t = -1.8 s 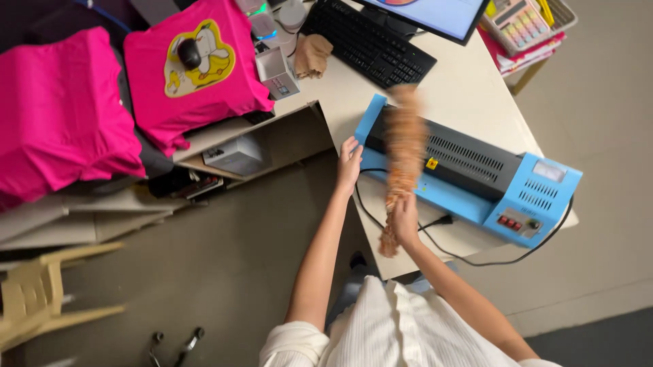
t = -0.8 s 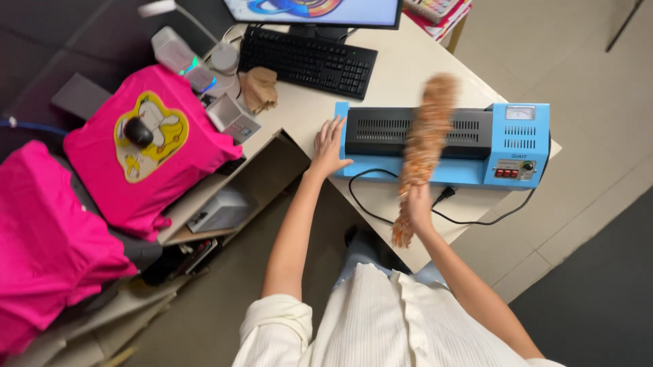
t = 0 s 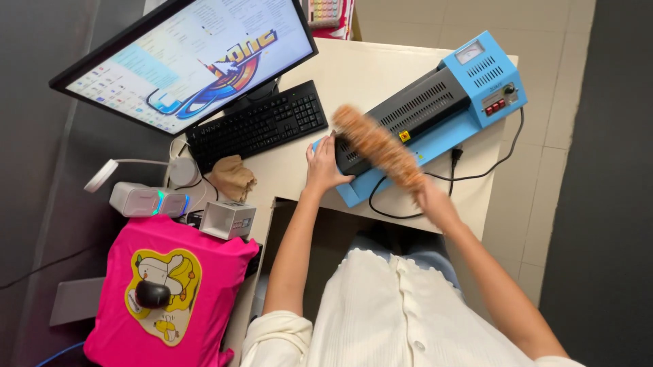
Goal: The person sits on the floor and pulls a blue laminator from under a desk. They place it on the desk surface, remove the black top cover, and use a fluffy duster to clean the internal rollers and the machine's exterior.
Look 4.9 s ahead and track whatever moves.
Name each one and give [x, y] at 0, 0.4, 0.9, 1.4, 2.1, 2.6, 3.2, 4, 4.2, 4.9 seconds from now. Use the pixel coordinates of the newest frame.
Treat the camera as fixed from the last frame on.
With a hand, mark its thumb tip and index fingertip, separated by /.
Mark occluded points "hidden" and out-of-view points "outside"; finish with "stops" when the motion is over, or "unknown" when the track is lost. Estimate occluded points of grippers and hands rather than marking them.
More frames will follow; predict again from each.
orange fluffy duster: [391, 159] [380, 175] [400, 160] [464, 138] [422, 102] [401, 109] [405, 113] [423, 105] [413, 100] [365, 147]
black vented laminator cover: [402, 118] [402, 118] [402, 118] [402, 118] [402, 118] [411, 117] [436, 105] [399, 122] [389, 100] [390, 87]
left hand: [353, 177]/[332, 131] [350, 178]/[339, 136] [354, 180]/[333, 128] [357, 184]/[336, 132] [359, 175]/[339, 131] [362, 172]/[342, 129] [360, 166]/[323, 131] [341, 148]/[339, 144] [347, 143]/[342, 140] [346, 149]/[341, 149]
right hand: [419, 191]/[420, 183] [411, 204]/[412, 194] [410, 198]/[415, 190] [456, 168]/[459, 163] [432, 149]/[446, 127] [446, 128]/[425, 90] [451, 124]/[437, 92] [469, 130]/[460, 99] [450, 148]/[447, 114] [418, 181]/[407, 152]

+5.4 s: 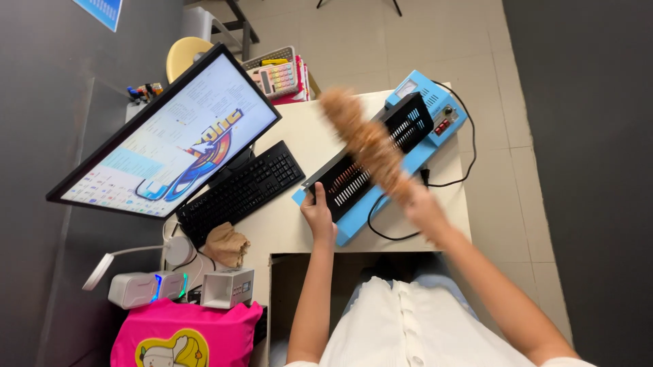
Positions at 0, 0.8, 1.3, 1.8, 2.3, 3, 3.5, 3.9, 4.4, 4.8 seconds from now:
orange fluffy duster: [380, 161] [369, 184] [488, 85] [502, 91] [518, 97] [403, 164] [400, 164] [415, 178] [421, 162] [439, 199]
black vented laminator cover: [365, 163] [378, 120] [395, 177] [395, 159] [389, 135] [358, 159] [372, 166] [376, 157] [426, 177] [407, 159]
left hand: [320, 185]/[326, 182] [318, 180]/[331, 171] [321, 183]/[331, 182] [326, 170]/[329, 174] [322, 152]/[314, 149] [337, 149]/[362, 139] [356, 157]/[374, 149] [359, 154]/[379, 141] [389, 174]/[402, 159] [371, 170]/[384, 155]
right hand: [404, 200]/[401, 179] [407, 212]/[405, 191] [466, 126]/[477, 105] [482, 135]/[499, 106] [477, 129]/[522, 96] [433, 197]/[423, 169] [434, 198]/[420, 176] [453, 218]/[440, 197] [452, 194]/[438, 173] [468, 231]/[450, 207]

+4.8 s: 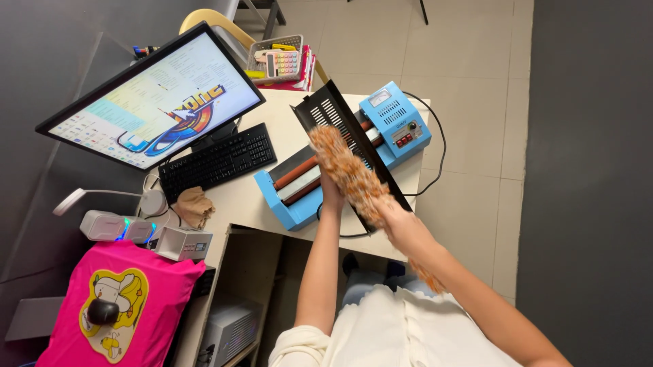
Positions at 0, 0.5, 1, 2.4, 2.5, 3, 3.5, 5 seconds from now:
orange fluffy duster: [367, 194] [366, 202] [353, 185] [350, 180] [363, 204] [359, 146] [431, 219] [430, 140]
black vented laminator cover: [352, 153] [341, 148] [347, 154] [344, 154] [334, 148] [325, 149] [312, 143] [338, 175]
left hand: [320, 158]/[338, 147] [307, 152]/[325, 140] [314, 158]/[331, 146] [314, 152]/[330, 140] [299, 152]/[323, 145] [296, 143]/[314, 131] [275, 152]/[291, 137] [299, 173]/[319, 163]
right hand: [387, 229]/[375, 203] [389, 231]/[371, 203] [373, 218]/[359, 189] [371, 209]/[357, 186] [389, 233]/[371, 209] [390, 197]/[387, 160] [449, 234]/[418, 212] [407, 192]/[417, 163]

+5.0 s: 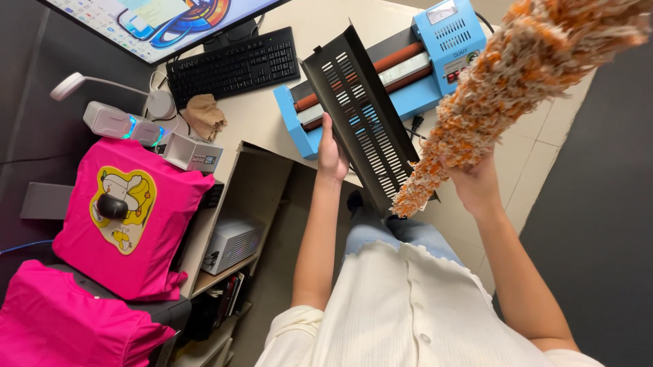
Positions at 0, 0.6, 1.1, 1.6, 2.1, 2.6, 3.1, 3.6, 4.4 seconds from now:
orange fluffy duster: [490, 102] [375, 151] [349, 168] [322, 120] [386, 118] [425, 50] outside [423, 10] [378, 67]
black vented laminator cover: [367, 124] [323, 82] [257, 126] [271, 157] [317, 129] [359, 85] [356, 46] [325, 54] [339, 44]
left hand: [323, 114]/[348, 106] [292, 104]/[290, 89] [224, 147]/[221, 139] [219, 162]/[228, 159] [258, 111]/[268, 110] [309, 71]/[323, 79] [325, 50]/[336, 50] [305, 55]/[310, 60] [306, 64]/[309, 61]
right hand: [444, 159]/[465, 128] [415, 186]/[399, 165] [390, 190]/[377, 180] [330, 148]/[331, 133] [350, 158]/[360, 144] [391, 84]/[407, 61] [413, 31]/[426, 16] [398, 54]/[405, 43] [376, 87]/[392, 63]

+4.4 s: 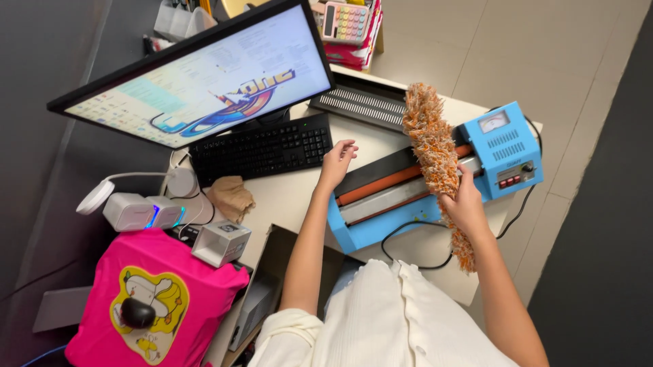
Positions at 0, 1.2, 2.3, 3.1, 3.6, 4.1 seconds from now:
orange fluffy duster: [441, 171] [355, 229] [508, 315] [651, 348] outside [613, 190]
left hand: [351, 148]/[353, 142] [313, 196]/[311, 184] [487, 279]/[494, 272] [591, 243]/[580, 224] [554, 178]/[531, 171] [542, 185]/[537, 179]
right hand: [439, 193]/[457, 168] [374, 261]/[374, 239] [490, 334]/[508, 327] outside outside [637, 200]/[618, 183]

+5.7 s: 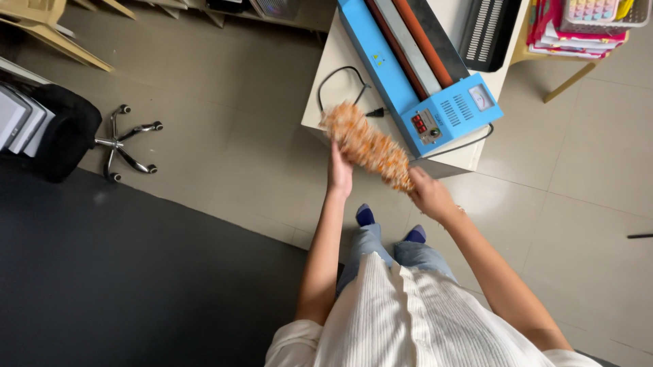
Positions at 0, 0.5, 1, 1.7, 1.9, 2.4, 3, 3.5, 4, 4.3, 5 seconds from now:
orange fluffy duster: [386, 159] [415, 132] [378, 117] [344, 166] [354, 165] [378, 155] [436, 145] [448, 156] [432, 94] [537, 73] outside
black power cord: [352, 107] [340, 138] [332, 143] [302, 153] [301, 147] [317, 125] [363, 122] [394, 101] [423, 77] [437, 68] [474, 24]
left hand: [332, 144]/[344, 135] [317, 121]/[327, 119] [329, 143]/[334, 135] [282, 146]/[293, 142] [285, 131]/[297, 130] [309, 109]/[315, 121] [336, 80]/[343, 98] [361, 8]/[363, 37] outside outside [403, 50]/[403, 45]
right hand: [408, 194]/[407, 176] [418, 168]/[417, 145] [399, 157]/[399, 142] [371, 195]/[366, 174] [371, 190]/[370, 173] [382, 157]/[382, 141] [435, 166]/[438, 146] [453, 172]/[449, 153] [424, 136]/[422, 116] [507, 128]/[517, 114] [527, 9]/[533, 1]

